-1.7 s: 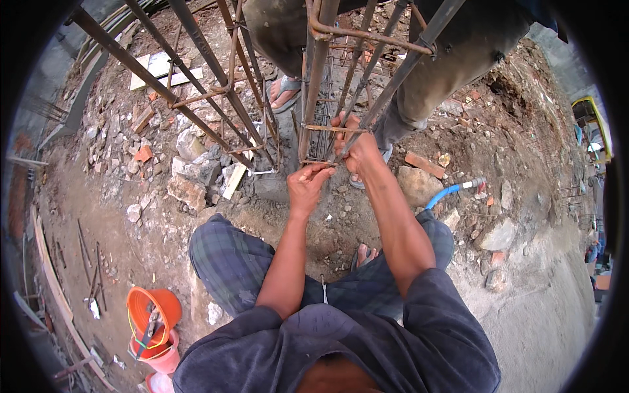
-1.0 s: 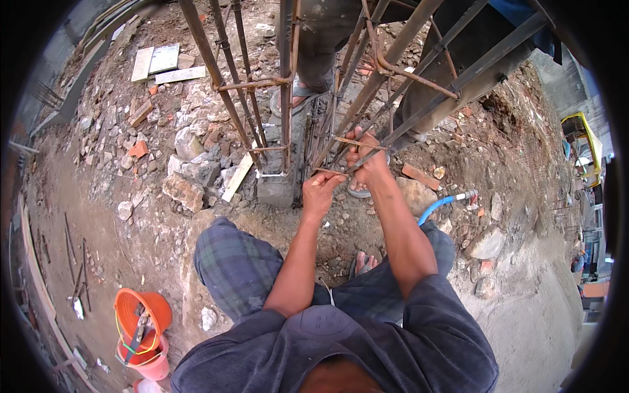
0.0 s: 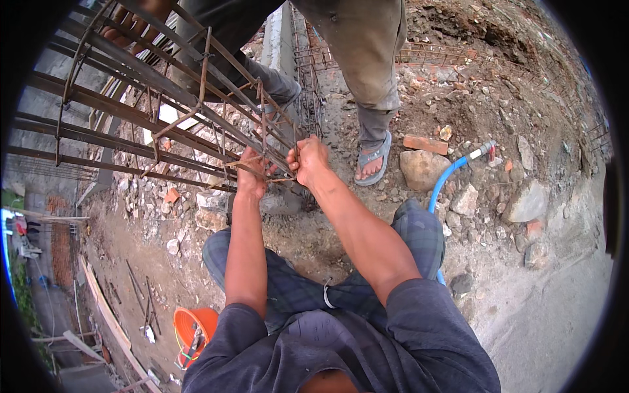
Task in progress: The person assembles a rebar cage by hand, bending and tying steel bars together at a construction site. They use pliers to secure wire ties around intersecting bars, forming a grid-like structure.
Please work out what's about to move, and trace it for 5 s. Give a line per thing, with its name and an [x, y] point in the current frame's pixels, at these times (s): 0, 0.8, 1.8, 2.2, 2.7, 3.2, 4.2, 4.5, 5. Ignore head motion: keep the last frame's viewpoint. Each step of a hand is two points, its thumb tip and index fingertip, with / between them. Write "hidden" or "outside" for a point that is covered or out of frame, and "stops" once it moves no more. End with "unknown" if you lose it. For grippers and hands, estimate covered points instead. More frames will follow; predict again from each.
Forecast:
rusty steel rebar cage: [211, 103] [225, 108] [230, 108] [253, 93] [236, 103] [246, 103] [226, 105] [219, 108] [227, 112]
left hand: [244, 144]/[261, 143] [250, 141]/[267, 135] [257, 143]/[266, 143] [280, 151]/[278, 139] [279, 157]/[277, 141] [279, 159]/[279, 146] [275, 151]/[275, 144] [274, 152]/[269, 141] [278, 161]/[264, 140]
right hand: [301, 143]/[301, 138] [298, 137]/[299, 131] [299, 131]/[307, 133] [306, 129]/[304, 131] [300, 131]/[307, 130] [302, 132]/[305, 131] [300, 135]/[298, 141] [299, 138]/[296, 142] [305, 135]/[300, 136]

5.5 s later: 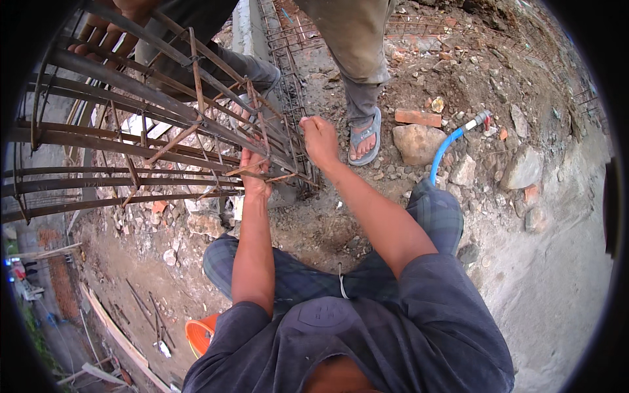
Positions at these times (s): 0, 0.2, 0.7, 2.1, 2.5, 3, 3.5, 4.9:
rusty steel rebar cage: [192, 113] [193, 112] [204, 114] [184, 147] [205, 123] [282, 100] [250, 92] [226, 121]
silver metal pipe tool with rod tip: hidden hidden hidden [442, 280] [442, 266] [440, 248] [469, 281] [424, 207]
left hand: [260, 147]/[252, 138] [264, 148]/[257, 137] [252, 151]/[258, 140] [235, 155]/[257, 145] [246, 149]/[265, 145] [269, 158]/[283, 149] [291, 176]/[282, 158] [278, 197]/[242, 164]
right hand: [302, 123]/[300, 130] [298, 146]/[296, 139] [290, 158]/[288, 141] [410, 183]/[413, 179] [429, 264]/[435, 255] [440, 281]/[441, 283] [456, 273]/[451, 281] [389, 212]/[394, 212]

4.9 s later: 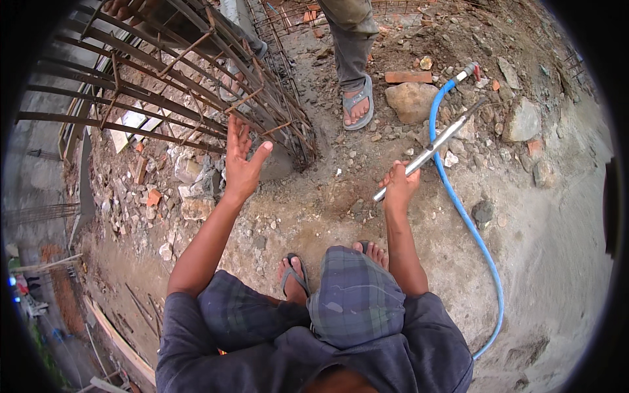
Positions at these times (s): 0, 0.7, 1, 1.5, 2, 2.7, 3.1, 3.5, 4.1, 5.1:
rusty steel rebar cage: [216, 69] [228, 61] [241, 46] [258, 38] [243, 52] [231, 61] [234, 59] [243, 53] [241, 59] [229, 65]
silver metal pipe tool with rod tip: [429, 151] [442, 169] [317, 156] [348, 151] [454, 172] [442, 162] [338, 158] [426, 166] [413, 167] [330, 171]
left hand: [270, 141]/[232, 115] [279, 139]/[239, 114] [286, 129]/[239, 109] [291, 124]/[246, 101] [288, 121]/[238, 105] [278, 110]/[240, 94] [276, 107]/[242, 91] [279, 109]/[240, 92] [278, 112]/[236, 94] [280, 108]/[243, 90]
right hand: [393, 163]/[398, 164] [401, 166]/[407, 169] [316, 188]/[320, 186] [334, 177]/[339, 176] [412, 168]/[417, 172] [399, 164]/[402, 169] [332, 195]/[336, 193] [376, 172]/[381, 176] [360, 182]/[366, 184] [330, 217]/[334, 212]

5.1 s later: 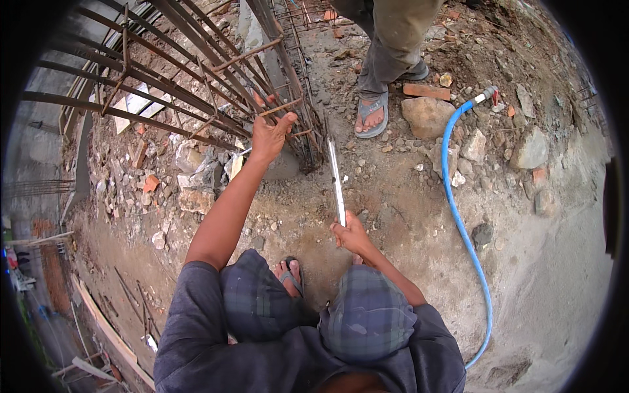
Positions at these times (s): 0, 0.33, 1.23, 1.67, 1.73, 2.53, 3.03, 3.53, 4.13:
silver metal pipe tool with rod tip: [336, 180] [367, 196] [334, 204] [315, 165] [316, 163] [314, 160] [303, 155] [312, 158] [301, 151]
left hand: [294, 112]/[255, 88] [285, 116]/[266, 99] [324, 205]/[323, 203] [312, 170]/[308, 166] [313, 168]/[308, 165] [299, 185]/[290, 168] [305, 176]/[315, 196] [312, 181]/[321, 194] [313, 165]/[318, 176]
right hand: [332, 226]/[336, 221] [365, 231]/[369, 237] [340, 221]/[338, 234] [317, 173]/[317, 186] [316, 172]/[318, 185] [311, 177]/[318, 183] [308, 172]/[302, 183] [323, 186]/[316, 189] [307, 181]/[308, 175]

